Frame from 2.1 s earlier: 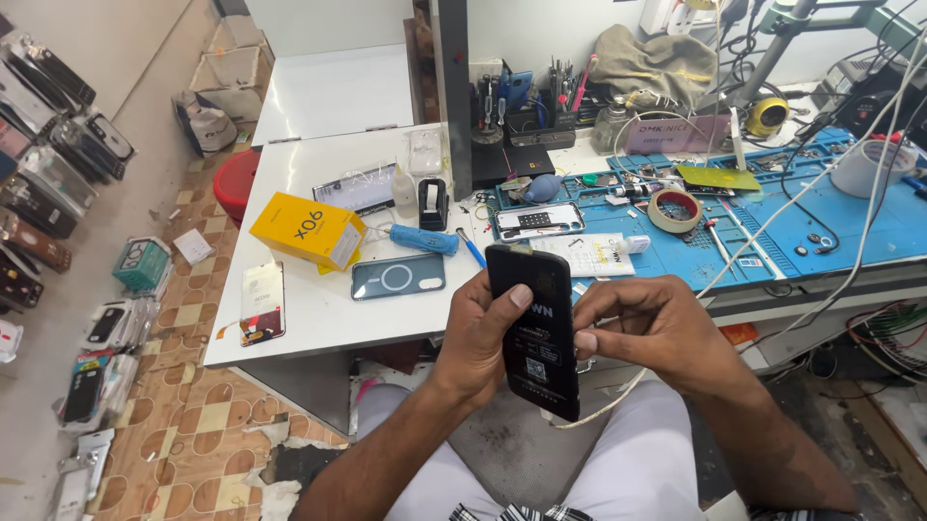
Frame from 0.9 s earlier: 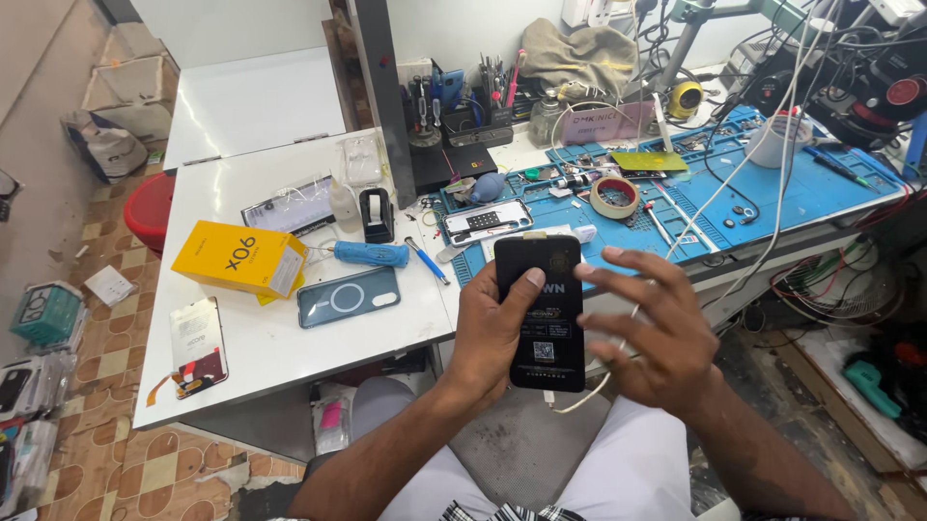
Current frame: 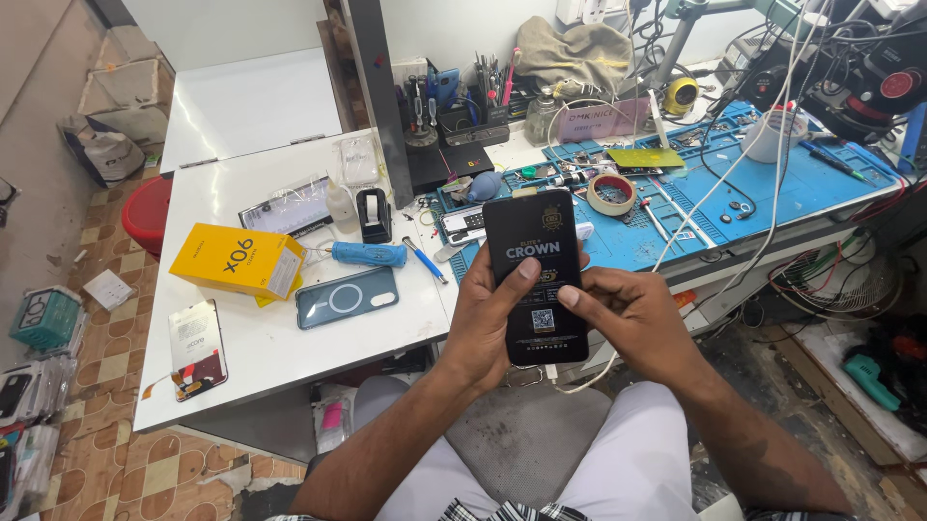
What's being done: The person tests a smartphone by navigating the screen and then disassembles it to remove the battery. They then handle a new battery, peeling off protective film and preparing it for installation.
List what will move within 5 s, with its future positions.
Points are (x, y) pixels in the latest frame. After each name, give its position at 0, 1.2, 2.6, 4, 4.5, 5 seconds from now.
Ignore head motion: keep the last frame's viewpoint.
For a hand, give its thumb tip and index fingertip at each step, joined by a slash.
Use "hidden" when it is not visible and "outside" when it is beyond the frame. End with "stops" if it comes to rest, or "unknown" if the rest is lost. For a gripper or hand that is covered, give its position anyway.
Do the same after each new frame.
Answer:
black smartphone with CROWN screen film: (537, 278) (541, 285) (547, 293) (552, 306) stops
left hand: (534, 261)/(542, 234) (531, 265)/(522, 218) (543, 277)/(548, 258) (546, 278)/(553, 266) (551, 283)/(558, 271) (553, 289)/(559, 274)
right hand: (569, 297)/(565, 306) (569, 309)/(568, 269) (572, 293)/(569, 287) (605, 305)/(594, 301) (606, 319)/(595, 306) (606, 323)/(596, 313)

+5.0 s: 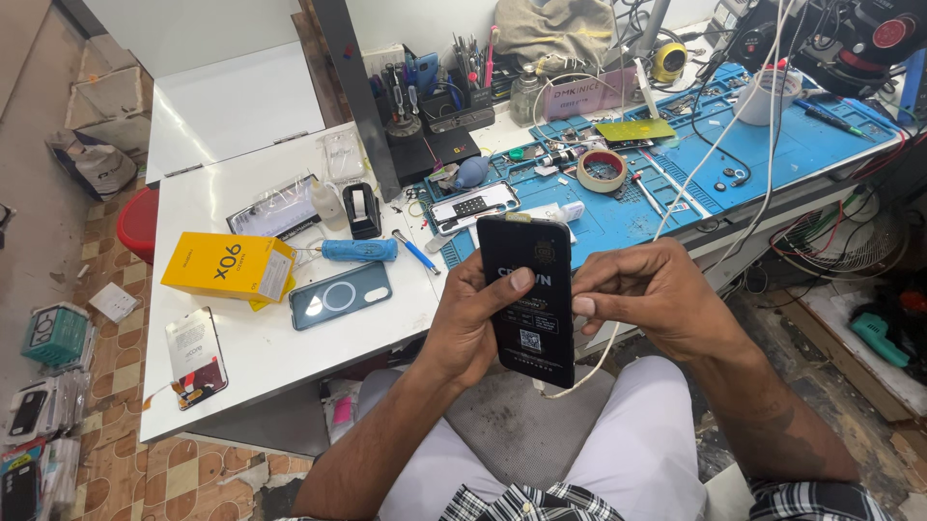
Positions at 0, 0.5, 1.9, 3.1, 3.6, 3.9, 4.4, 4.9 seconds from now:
black smartphone with CROWN screen film: (529, 301) (535, 302) (543, 299) (497, 265) (479, 258) (488, 264) (486, 266) (501, 276)
left hand: (526, 276)/(535, 260) (530, 273)/(540, 258) (545, 279)/(552, 262) (467, 237)/(488, 227) (410, 235)/(500, 209) (423, 237)/(514, 218) (417, 240)/(513, 220) (436, 249)/(527, 234)
right hand: (584, 307)/(575, 297) (591, 305)/(580, 292) (608, 260)/(602, 234) (535, 294)/(517, 279) (520, 272)/(534, 250) (510, 351)/(512, 297) (538, 320)/(532, 295) (529, 343)/(516, 284)

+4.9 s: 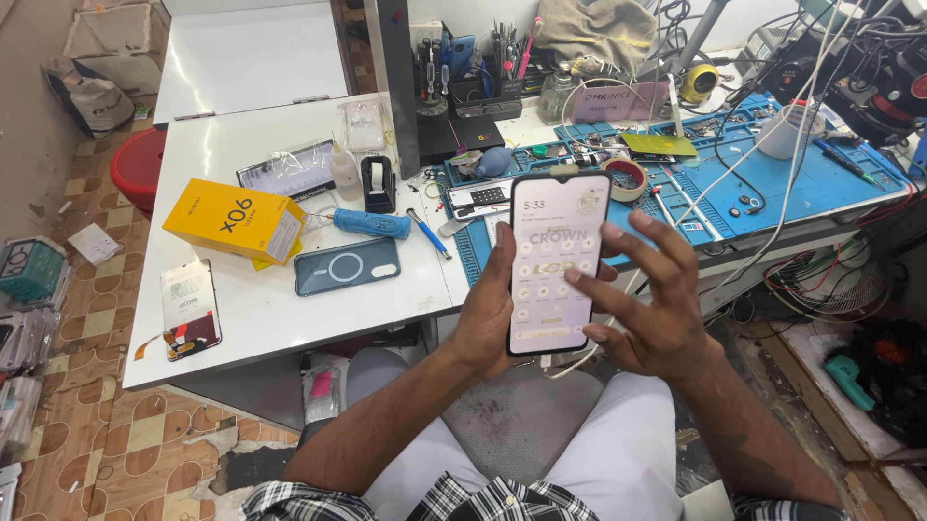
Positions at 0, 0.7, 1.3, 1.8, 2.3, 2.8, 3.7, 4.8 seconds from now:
black smartphone with CROWN screen film: (555, 263) (566, 268) (565, 267) (578, 279) (596, 295) (593, 295) (562, 271) (551, 270)
left hand: (496, 228)/(584, 225) (509, 226)/(598, 230) (507, 226)/(593, 225) (528, 237)/(608, 245) (551, 252)/(625, 262) (551, 249)/(623, 255) (506, 229)/(596, 231) (491, 227)/(583, 228)
right hand: (580, 332)/(573, 273) (597, 343)/(588, 268) (593, 353)/(581, 276) (596, 340)/(595, 266) (617, 338)/(610, 248) (634, 335)/(622, 248) (638, 382)/(619, 292) (596, 378)/(588, 288)

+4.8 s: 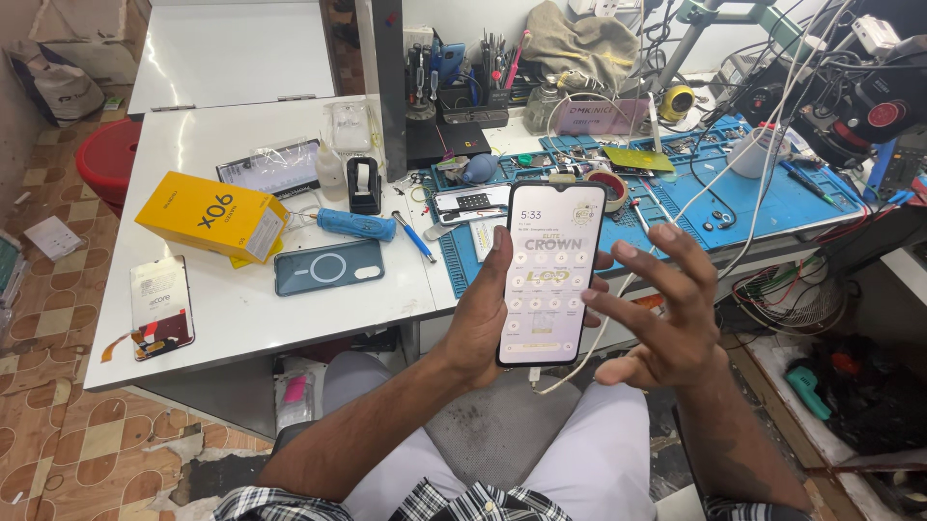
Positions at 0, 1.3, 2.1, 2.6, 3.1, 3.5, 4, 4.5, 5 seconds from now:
black smartphone with CROWN screen film: (550, 274) (545, 264) (566, 268) (512, 254) (545, 227) (567, 170) (627, 238) (635, 235) (579, 233)
left hand: (493, 228)/(583, 232) (485, 222)/(575, 218) (483, 221)/(608, 197) (418, 196)/(548, 173) (477, 176)/(577, 172) (527, 129)/(587, 131) (570, 216)/(642, 188) (586, 224)/(642, 194) (531, 220)/(585, 199)
right hand: (594, 384)/(587, 293) (592, 413)/(577, 329) (716, 472)/(681, 352) (704, 400)/(692, 309) (742, 333)/(737, 266) (852, 177)/(807, 147) (791, 291)/(771, 252) (749, 310)/(733, 263) (661, 325)/(624, 270)

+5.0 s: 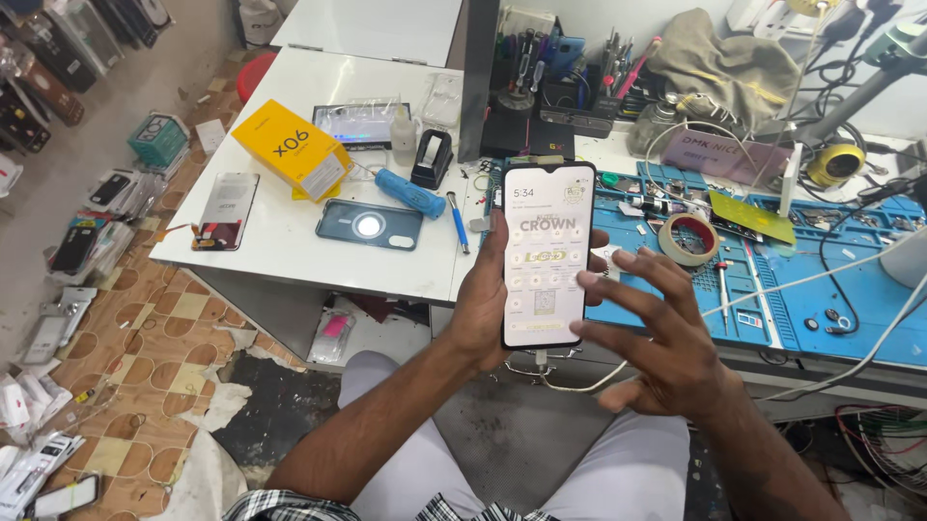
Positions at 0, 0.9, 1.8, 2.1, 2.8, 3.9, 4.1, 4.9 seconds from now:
black smartphone with CROWN screen film: (546, 255) (554, 278) (582, 280) (595, 273) (603, 277) (610, 285) (604, 283) (619, 283)
left hand: (485, 220)/(573, 217) (493, 231)/(592, 235) (530, 224)/(630, 253) (537, 216)/(643, 244) (550, 223)/(649, 232) (558, 234)/(652, 249) (553, 228)/(651, 234) (568, 229)/(667, 231)
right hand: (591, 405)/(575, 318) (586, 418)/(583, 333) (617, 360)/(626, 306) (603, 393)/(589, 367) (617, 369)/(610, 344) (612, 418)/(621, 332) (611, 448)/(606, 361) (724, 258)/(718, 182)

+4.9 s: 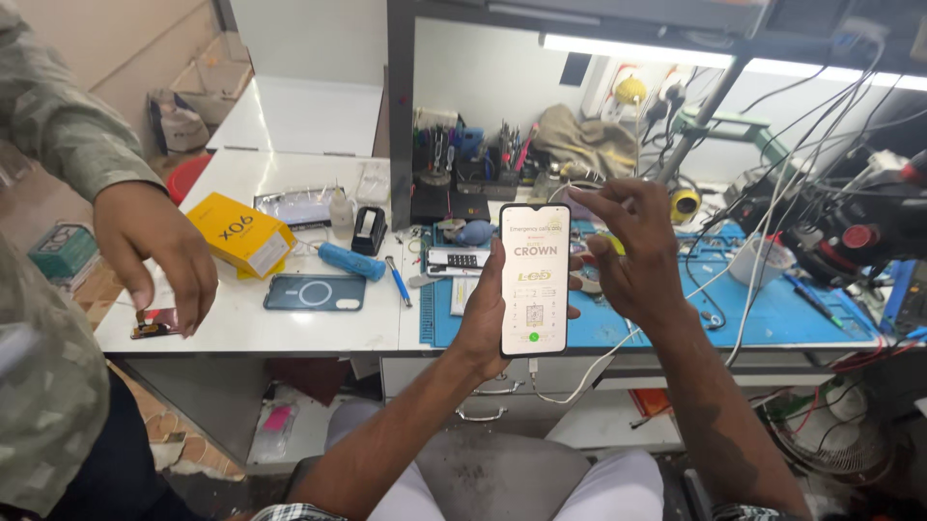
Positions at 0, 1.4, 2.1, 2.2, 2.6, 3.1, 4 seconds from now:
black smartphone with CROWN screen film: (535, 279) (525, 319) (547, 365) (547, 369) (551, 378) stops
left hand: (491, 243)/(559, 238) (518, 290)/(531, 273) (549, 323)/(567, 308) (549, 327)/(567, 310) (556, 340)/(573, 322) stops
right hand: (588, 236)/(578, 194) (563, 347)/(563, 322) (604, 368)/(594, 354) (604, 374)/(591, 360) (605, 388)/(596, 372) (601, 380)/(592, 366) (605, 389)/(596, 370)

